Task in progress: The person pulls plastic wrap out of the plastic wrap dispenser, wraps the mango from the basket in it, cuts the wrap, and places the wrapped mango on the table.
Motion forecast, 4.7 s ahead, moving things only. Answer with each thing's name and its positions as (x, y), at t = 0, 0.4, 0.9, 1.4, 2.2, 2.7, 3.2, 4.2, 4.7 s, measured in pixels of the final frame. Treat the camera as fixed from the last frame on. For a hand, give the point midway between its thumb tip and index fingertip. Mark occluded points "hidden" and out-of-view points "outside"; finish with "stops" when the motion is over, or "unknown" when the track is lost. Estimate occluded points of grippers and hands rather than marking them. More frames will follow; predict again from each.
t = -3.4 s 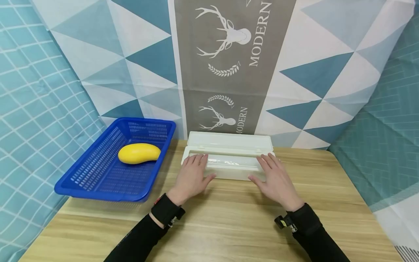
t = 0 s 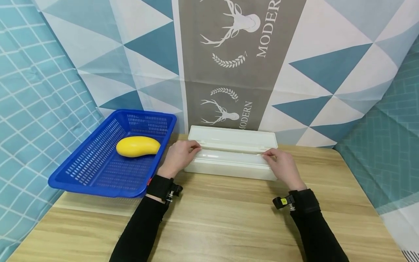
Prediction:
left hand: (197, 149) (196, 147) (196, 147) (196, 144) (194, 141) (193, 140) (193, 138) (191, 136) (191, 135)
right hand: (261, 157) (262, 157) (265, 154) (267, 153) (269, 151) (271, 149) (273, 148) (276, 146) (278, 145)

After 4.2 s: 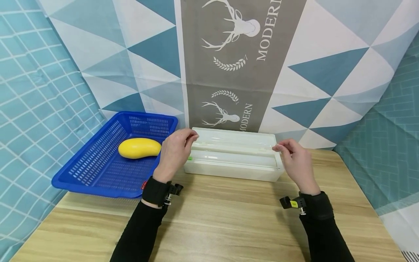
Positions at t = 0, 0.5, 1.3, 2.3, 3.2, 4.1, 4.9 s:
right hand: (276, 147) (278, 146) (281, 145) (284, 143) (287, 143) (287, 143) (290, 144)

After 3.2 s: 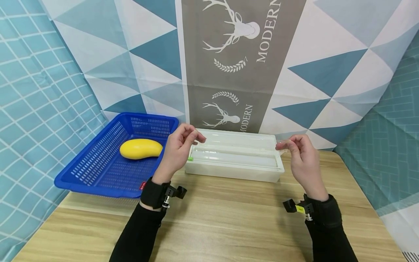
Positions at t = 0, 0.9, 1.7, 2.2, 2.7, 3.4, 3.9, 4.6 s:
clear plastic wrap sheet: (238, 148) (238, 148) (239, 149) (239, 148) (241, 149) (240, 151) (239, 158) (237, 182)
left hand: (193, 134) (191, 133) (190, 132) (189, 132) (188, 133) (187, 135) (185, 141) (186, 188)
right hand: (286, 143) (286, 144) (290, 144) (292, 144) (295, 144) (296, 146) (298, 151) (286, 189)

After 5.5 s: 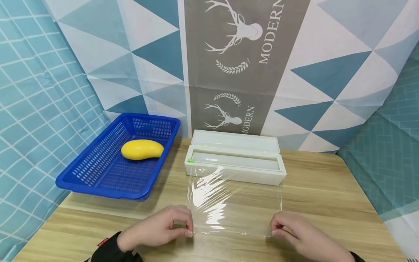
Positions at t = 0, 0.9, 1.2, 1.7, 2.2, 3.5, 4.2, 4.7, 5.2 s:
clear plastic wrap sheet: (234, 203) (233, 211) stops
left hand: (186, 238) (189, 243) (191, 240) (191, 240) (189, 228) (145, 141) (149, 141) (146, 149) (144, 151)
right hand: (272, 236) (269, 252) (265, 250) (266, 246) (267, 240) stops

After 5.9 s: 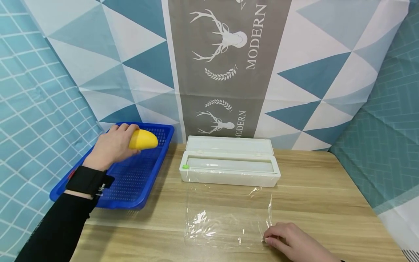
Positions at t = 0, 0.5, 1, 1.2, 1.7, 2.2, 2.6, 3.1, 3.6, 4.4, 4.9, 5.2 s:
yellow mango: (136, 140) (161, 145) (189, 167) (200, 179) (224, 207) (233, 222) stops
clear plastic wrap sheet: (228, 214) (228, 214) (229, 213) (229, 214) (231, 213) (230, 209) (230, 207) (229, 205) (229, 205) stops
left hand: (133, 141) (159, 146) (187, 169) (199, 181) (224, 209) (233, 226) stops
right hand: (263, 244) (263, 244) (263, 247) (263, 247) (262, 249) (262, 249) (264, 251) (265, 244) (266, 245) (264, 239) (254, 224) (246, 218)

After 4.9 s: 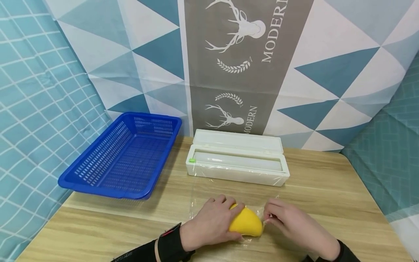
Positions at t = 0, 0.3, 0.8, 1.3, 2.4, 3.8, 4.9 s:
left hand: (241, 225) (242, 226) (241, 227) (242, 226) (233, 210) (193, 223) (204, 233)
right hand: (262, 225) (254, 218) (251, 213) (251, 212) (240, 220) stops

